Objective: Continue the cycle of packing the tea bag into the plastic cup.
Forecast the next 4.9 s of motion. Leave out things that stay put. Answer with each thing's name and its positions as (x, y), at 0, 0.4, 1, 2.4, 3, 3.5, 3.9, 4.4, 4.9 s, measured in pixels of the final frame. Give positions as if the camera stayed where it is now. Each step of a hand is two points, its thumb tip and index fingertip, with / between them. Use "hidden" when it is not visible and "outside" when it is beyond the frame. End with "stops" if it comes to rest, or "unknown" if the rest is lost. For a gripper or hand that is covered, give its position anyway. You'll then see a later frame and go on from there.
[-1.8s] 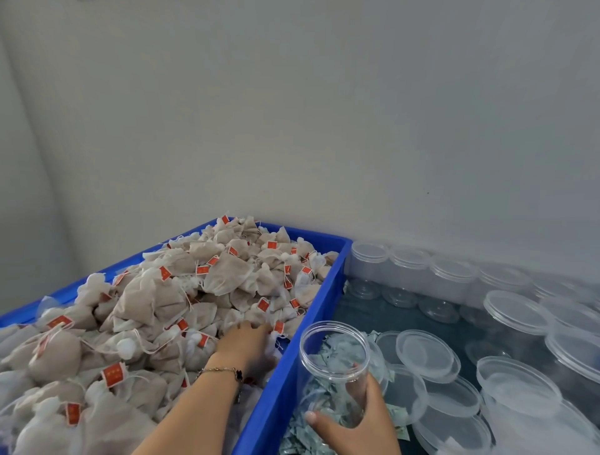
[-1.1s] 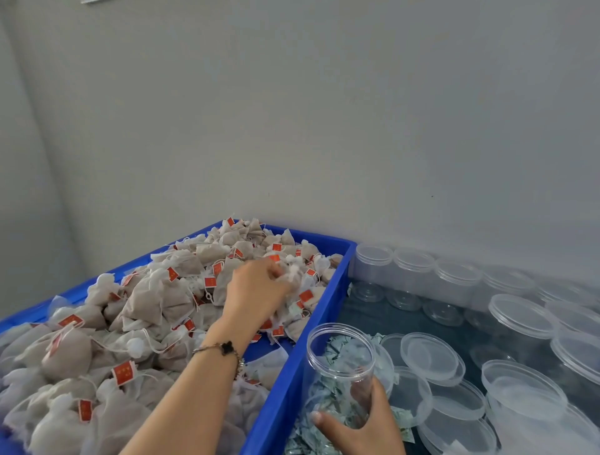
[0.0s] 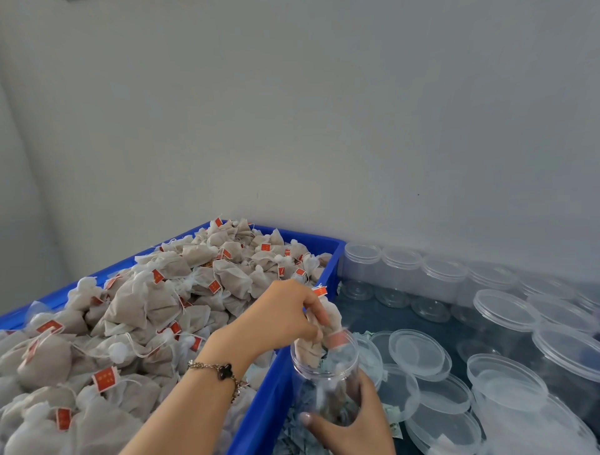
clear plastic jar: (325, 377) (326, 379) (338, 362) (330, 369) (333, 367) (331, 369) (337, 375) (449, 435) outside
bunch of tea bags: (319, 333) (327, 357) (334, 381) (329, 387) (332, 384) (329, 387) (332, 393) outside outside
tea bag with red tag: hidden hidden hidden hidden (175, 296) (334, 312) (340, 362) (452, 429) (469, 453)
left hand: (322, 331)/(331, 326) (337, 328)/(342, 327) (229, 326)/(221, 307) (212, 328)/(200, 309) (201, 306)/(194, 298) (335, 300)/(346, 304) (354, 340)/(354, 341) (359, 384)/(357, 387) (354, 378)/(350, 389)
right hand: (294, 427)/(332, 367) (282, 428)/(327, 355) (302, 415)/(343, 357) (300, 428)/(332, 349) (303, 424)/(334, 349) (303, 427)/(333, 346) (302, 428)/(337, 344) outside/(439, 414) outside/(462, 427)

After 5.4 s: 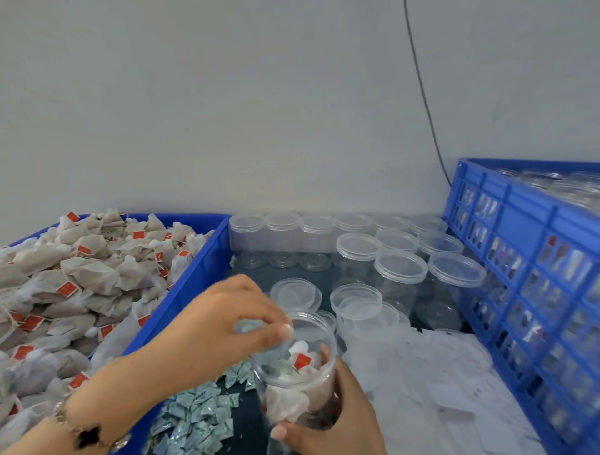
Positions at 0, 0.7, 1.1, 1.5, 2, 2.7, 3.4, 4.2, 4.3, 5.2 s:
clear plastic jar: (296, 375) (585, 434) (585, 441) (543, 426) outside outside outside hidden hidden hidden
bunch of tea bags: (291, 403) outside outside (534, 451) outside outside outside hidden hidden hidden
tea bag with red tag: (300, 366) (584, 421) (587, 431) (542, 409) outside hidden hidden hidden hidden hidden
white paper label: hidden hidden (448, 357) (570, 350) hidden hidden hidden hidden hidden hidden
left hand: (298, 336)/(295, 331) (466, 398)/(455, 383) (447, 345)/(439, 347) (594, 347)/(589, 336) outside outside outside (262, 223)/(261, 232) (305, 243)/(298, 243) (367, 266)/(335, 235)
right hand: outside/(295, 348) outside/(581, 413) outside/(550, 408) outside/(535, 402) unknown

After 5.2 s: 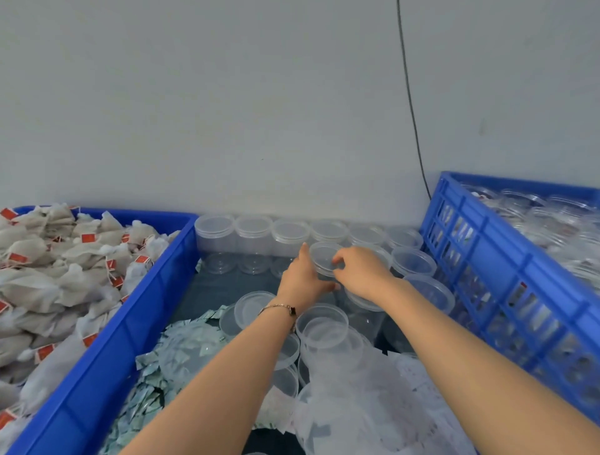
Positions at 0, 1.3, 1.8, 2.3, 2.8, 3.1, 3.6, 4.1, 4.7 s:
clear plastic jar: (324, 274) (206, 384) (195, 385) (194, 405) (205, 407) (201, 391) (196, 392) (166, 348) (148, 334)
clear plastic lid: (327, 256) (208, 374) (201, 364) (208, 382) (210, 391) (203, 390) (251, 321) (360, 361) (273, 366)
left hand: (336, 285)/(307, 247) (220, 420)/(214, 329) (216, 437)/(219, 320) outside/(218, 344) outside/(224, 342) outside/(230, 329) outside/(214, 348) (189, 382)/(154, 283) (177, 333)/(130, 296)
right hand: (340, 268)/(332, 263) (145, 411)/(215, 334) (144, 411)/(217, 308) (148, 401)/(211, 306) (133, 422)/(202, 296) outside/(188, 355) (263, 399)/(189, 310) (334, 399)/(361, 340) (251, 357)/(252, 327)

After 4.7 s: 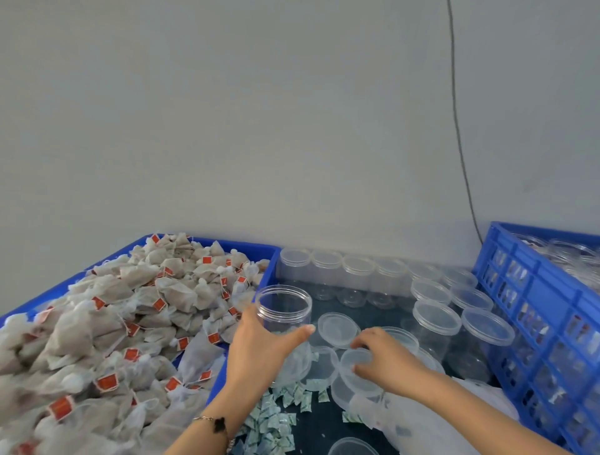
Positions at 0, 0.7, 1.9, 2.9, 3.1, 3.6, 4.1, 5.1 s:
clear plastic jar: (283, 328) (184, 280) (244, 349) (276, 328) (278, 333) (271, 330) (271, 326) (271, 322)
tea bag with red tag: hidden hidden (247, 291) (273, 354) (274, 359) (267, 357) (269, 356) hidden
tea bag with red tag: hidden hidden hidden (241, 281) (238, 283) (244, 256) (270, 333) (269, 326)
left hand: (312, 326)/(268, 300) (222, 269)/(167, 264) (274, 363)/(234, 310) (295, 335)/(285, 301) (293, 348)/(277, 299) (289, 341)/(279, 298) (288, 334)/(273, 301) (289, 334)/(264, 300)
right hand: (348, 357)/(344, 336) (267, 277)/(253, 272) (251, 282)/(242, 272) (245, 283)/(241, 282) (239, 292)/(240, 292) (249, 253)/(245, 251) (262, 286)/(260, 286) (262, 254)/(264, 251)

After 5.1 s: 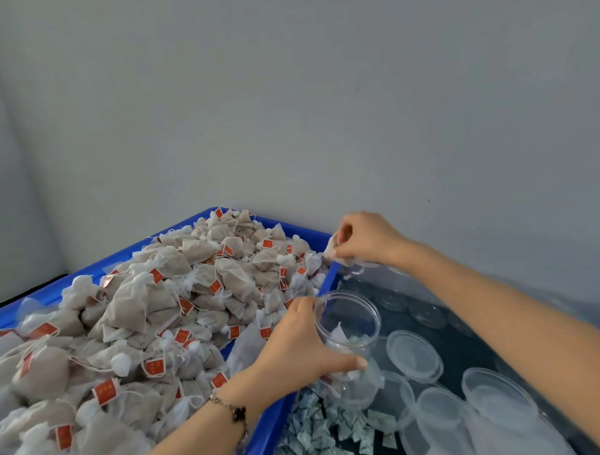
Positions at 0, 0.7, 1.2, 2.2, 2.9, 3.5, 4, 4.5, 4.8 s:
clear plastic jar: (345, 344) (342, 349) (341, 350) (344, 354) (349, 356) (370, 394) (364, 376) (358, 377) (362, 384)
tea bag with red tag: (337, 251) (347, 349) (339, 338) hidden hidden hidden hidden hidden hidden
tea bag with red tag: hidden (294, 278) (292, 265) (336, 344) hidden hidden hidden hidden hidden
tea bag with red tag: hidden hidden hidden (290, 307) (348, 345) (372, 379) (364, 366) (357, 366) (362, 371)
small green sachet: hidden hidden hidden hidden hidden hidden (368, 427) (386, 418) (370, 377)
left hand: (369, 368)/(338, 312) (362, 370)/(363, 315) (365, 368)/(360, 324) (350, 382)/(332, 309) (365, 384)/(342, 330) (390, 433)/(378, 341) (383, 420)/(363, 324) (375, 414)/(356, 319) (378, 417)/(365, 326)
right hand: (336, 250)/(339, 247) (289, 277)/(276, 262) (304, 253)/(296, 254) (294, 307)/(296, 311) (405, 332)/(390, 335) (382, 454)/(355, 414) (385, 454)/(369, 435) (391, 403)/(394, 393) (404, 338)/(397, 343)

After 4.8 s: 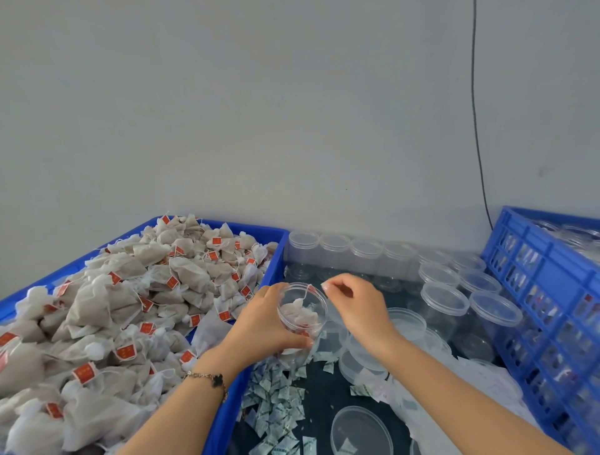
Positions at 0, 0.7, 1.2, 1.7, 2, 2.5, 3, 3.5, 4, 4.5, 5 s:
clear plastic jar: (300, 324) (304, 335) (327, 342) (445, 352) (494, 376) (523, 385) outside outside outside outside outside
tea bag with red tag: (299, 314) (306, 323) (329, 330) (446, 343) (495, 363) hidden hidden hidden hidden hidden hidden
white paper label: hidden hidden hidden (510, 450) (519, 451) (569, 363) (599, 374) outside outside hidden hidden
left hand: (312, 342)/(299, 283) (317, 348)/(306, 296) (342, 361)/(329, 296) (479, 385)/(434, 310) (529, 410)/(476, 327) (553, 431)/(508, 331) outside outside outside outside outside
right hand: (324, 283)/(321, 289) (331, 276)/(314, 283) (461, 353)/(453, 353) outside outside (581, 350)/(586, 343) outside outside outside outside outside

